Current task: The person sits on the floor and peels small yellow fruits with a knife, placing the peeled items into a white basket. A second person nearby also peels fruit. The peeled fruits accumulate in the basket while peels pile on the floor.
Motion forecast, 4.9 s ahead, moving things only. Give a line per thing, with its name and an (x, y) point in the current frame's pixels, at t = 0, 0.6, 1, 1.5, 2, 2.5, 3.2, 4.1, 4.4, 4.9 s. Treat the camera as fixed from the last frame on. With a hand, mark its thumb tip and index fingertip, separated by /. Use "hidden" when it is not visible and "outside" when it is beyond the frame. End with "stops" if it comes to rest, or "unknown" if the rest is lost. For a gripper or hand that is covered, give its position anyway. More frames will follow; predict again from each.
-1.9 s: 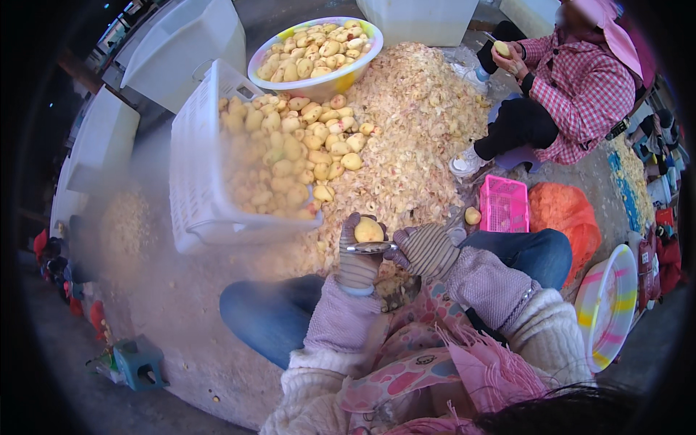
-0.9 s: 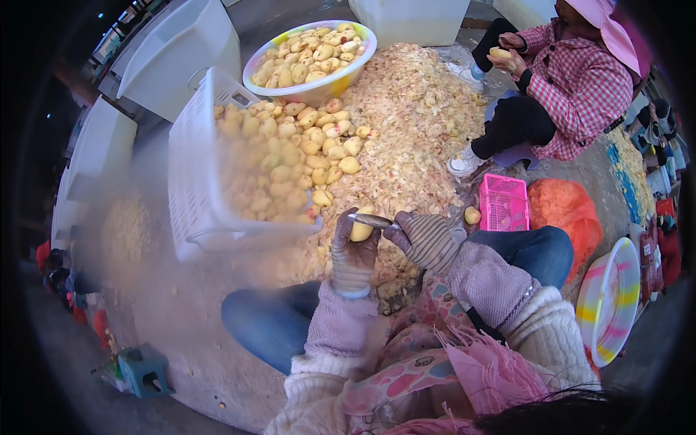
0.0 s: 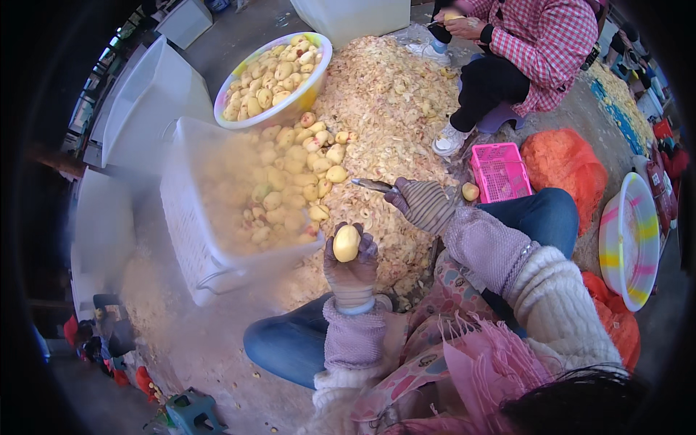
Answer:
metal peeling knife: (375, 186) (369, 257) (377, 195) (380, 191) (363, 231) (374, 207) (380, 199) (393, 172) (390, 171) (372, 195)
oval yellow potato: (346, 243) (359, 239) (346, 240) (353, 241) (352, 238) (352, 245) (348, 247) (323, 211) (366, 259) (100, 73)
left hand: (327, 242)/(342, 225) (341, 240)/(353, 219) (339, 241)/(334, 221) (336, 244)/(345, 222) (327, 235)/(352, 222) (333, 234)/(349, 229) (329, 235)/(355, 228) (336, 217)/(311, 200) (369, 243)/(369, 243) (309, 206)/(299, 191)
right hand: (388, 202)/(403, 197) (385, 261)/(394, 242) (385, 224)/(402, 212) (393, 202)/(410, 195) (383, 230)/(399, 217) (382, 227)/(399, 216) (394, 211)/(411, 204) (409, 186)/(425, 182) (406, 185)/(423, 180) (390, 208)/(405, 196)

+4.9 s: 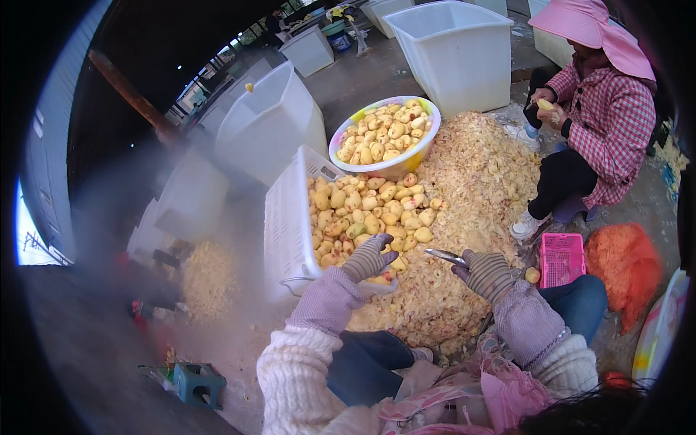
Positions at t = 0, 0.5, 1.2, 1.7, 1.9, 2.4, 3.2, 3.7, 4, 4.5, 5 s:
metal peeling knife: (446, 257) (333, 272) (311, 275) (328, 230) (299, 229) (282, 232) (332, 217) (388, 244) (419, 259) hidden hidden
white slotted plastic crate: (304, 226) (298, 238) (303, 229) (310, 235) (302, 234) (304, 225) (314, 248) (313, 246) (309, 249) (307, 246) (316, 249)
left hand: (396, 252)/(391, 239) (258, 293)/(260, 293) (258, 290)/(263, 294) (268, 262)/(260, 261) (315, 257)/(306, 255) (316, 259)/(302, 259) (288, 275)/(273, 269) (291, 289)/(283, 285) (322, 287)/(312, 273) (269, 315)/(281, 315) (283, 314)/(289, 316)
right hand: (457, 270)/(471, 264) (338, 279)/(340, 264) (317, 278)/(323, 273) (326, 234)/(326, 224) (305, 223)/(304, 217) (296, 226)/(301, 225) (326, 228)/(330, 223) (309, 206)/(309, 203) (411, 273)/(417, 277) (358, 292)/(362, 273) (361, 264)/(369, 259)

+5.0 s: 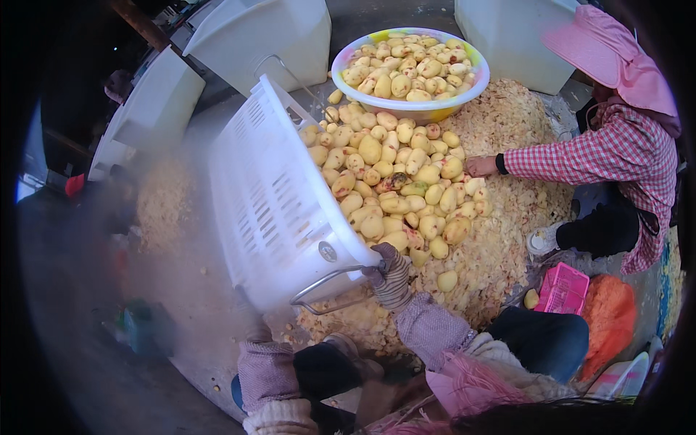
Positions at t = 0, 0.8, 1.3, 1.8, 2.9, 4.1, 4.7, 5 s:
metal peeling knife: hidden (385, 200) (435, 184) (576, 253) (504, 280) (427, 312) (437, 300) (421, 315)
white slotted plastic crate: (288, 201) (273, 208) (270, 211) (275, 208) (268, 202) stops
small yellow potato: (447, 281) (447, 281) (447, 281) (447, 281) (432, 277) (413, 325) (416, 326) (415, 332)
dark blemished potato: (399, 181) (393, 189) (466, 235) (536, 286) (543, 262) stops
left hand: (236, 286)/(244, 282) (193, 277)/(195, 276) (154, 283)/(155, 271) (334, 326)/(345, 317) (421, 261)/(436, 258) (396, 307)/(403, 300) (402, 305)/(427, 307) (398, 307)/(414, 305)
right hand: (360, 266)/(370, 256) (396, 196)/(390, 184) (422, 205)/(423, 203) (566, 270)/(567, 274) (515, 293)/(526, 284) (441, 326)/(458, 318) (433, 331)/(449, 320) (435, 330)/(451, 322)

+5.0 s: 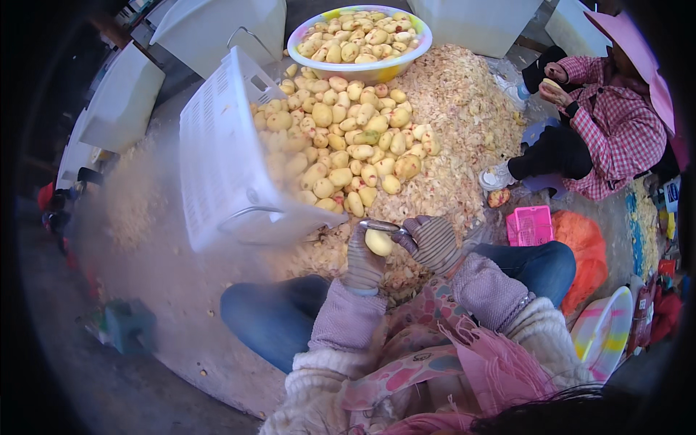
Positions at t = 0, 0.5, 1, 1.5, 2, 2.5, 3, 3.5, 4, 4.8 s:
metal peeling knife: (382, 226) (391, 215) (389, 210) (403, 208) (398, 214) (383, 236) (399, 220) (433, 196) (430, 191) (431, 209)
small yellow potato: (378, 241) (376, 223) (384, 236) (371, 235) (362, 237) (374, 238) (365, 240) (413, 220) (399, 228) hidden
left hand: (359, 219)/(373, 218) (351, 216)/(373, 211) (386, 236)/(387, 216) (350, 217)/(372, 216) (345, 218)/(360, 220) (358, 220)/(371, 218) (351, 221)/(374, 225) (396, 238)/(396, 226) (396, 221)/(397, 216) (360, 208)/(343, 204)
right hand: (397, 239)/(411, 231) (401, 230)/(412, 226) (398, 225)/(407, 219) (407, 230)/(422, 226) (407, 227)/(422, 224) (401, 237)/(416, 233) (400, 240)/(408, 222) (419, 222)/(411, 223) (424, 205)/(437, 214) (426, 218)/(439, 222)

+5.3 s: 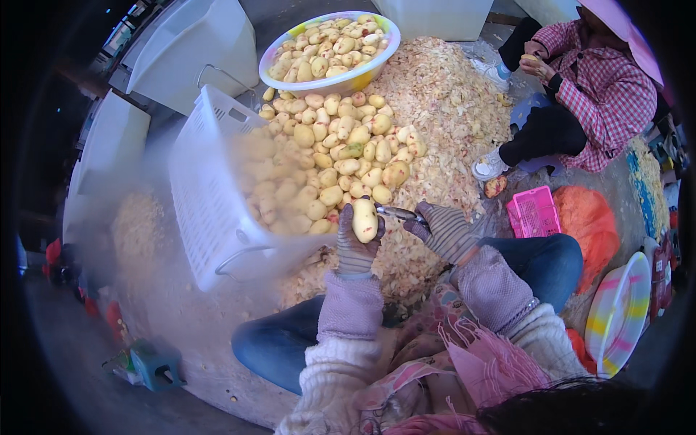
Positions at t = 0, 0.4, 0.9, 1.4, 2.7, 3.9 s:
metal peeling knife: (399, 213) (390, 244) (393, 228) (396, 220) (396, 230) (402, 213)
long yellow potato: (364, 220) (359, 266) (365, 259) (367, 260) (367, 262) (360, 262)
left hand: (347, 207)/(363, 198) (344, 251)/(353, 236) (346, 238)/(360, 230) (352, 245)/(365, 239) (374, 256)/(363, 243) (346, 245)/(350, 235)
right hand: (405, 228)/(424, 220) (403, 257)/(423, 247) (400, 240)/(419, 234) (400, 245)/(417, 240) (402, 245)/(419, 239) (409, 226)/(427, 226)

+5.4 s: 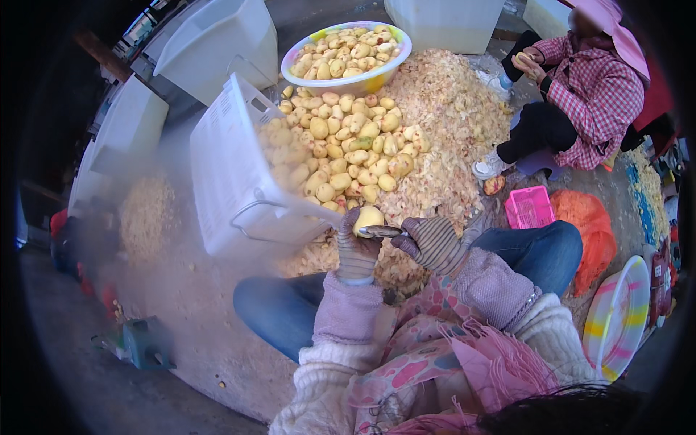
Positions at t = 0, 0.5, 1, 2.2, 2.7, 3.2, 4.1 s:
metal peeling knife: (381, 232) (391, 205) (400, 199) (441, 159) (434, 165) (437, 179) (398, 221)
long yellow potato: (369, 222) (361, 227) (368, 233) (395, 237) outside hidden hidden
large yellow potato: (400, 166) (400, 166) (400, 166) (400, 166) (400, 166) (407, 163) (379, 222)
left hand: (349, 210)/(359, 208) (350, 215)/(364, 212) (360, 217)/(374, 205) (385, 211)/(397, 217) (358, 99)/(357, 96) (409, 178)/(397, 159) (360, 217)/(378, 207)
right hand: (396, 240)/(412, 231) (395, 224)/(411, 218) (403, 220)/(417, 216) (446, 174)/(458, 181) (440, 178)/(452, 184) (440, 187)/(452, 192) (417, 222)/(428, 210)

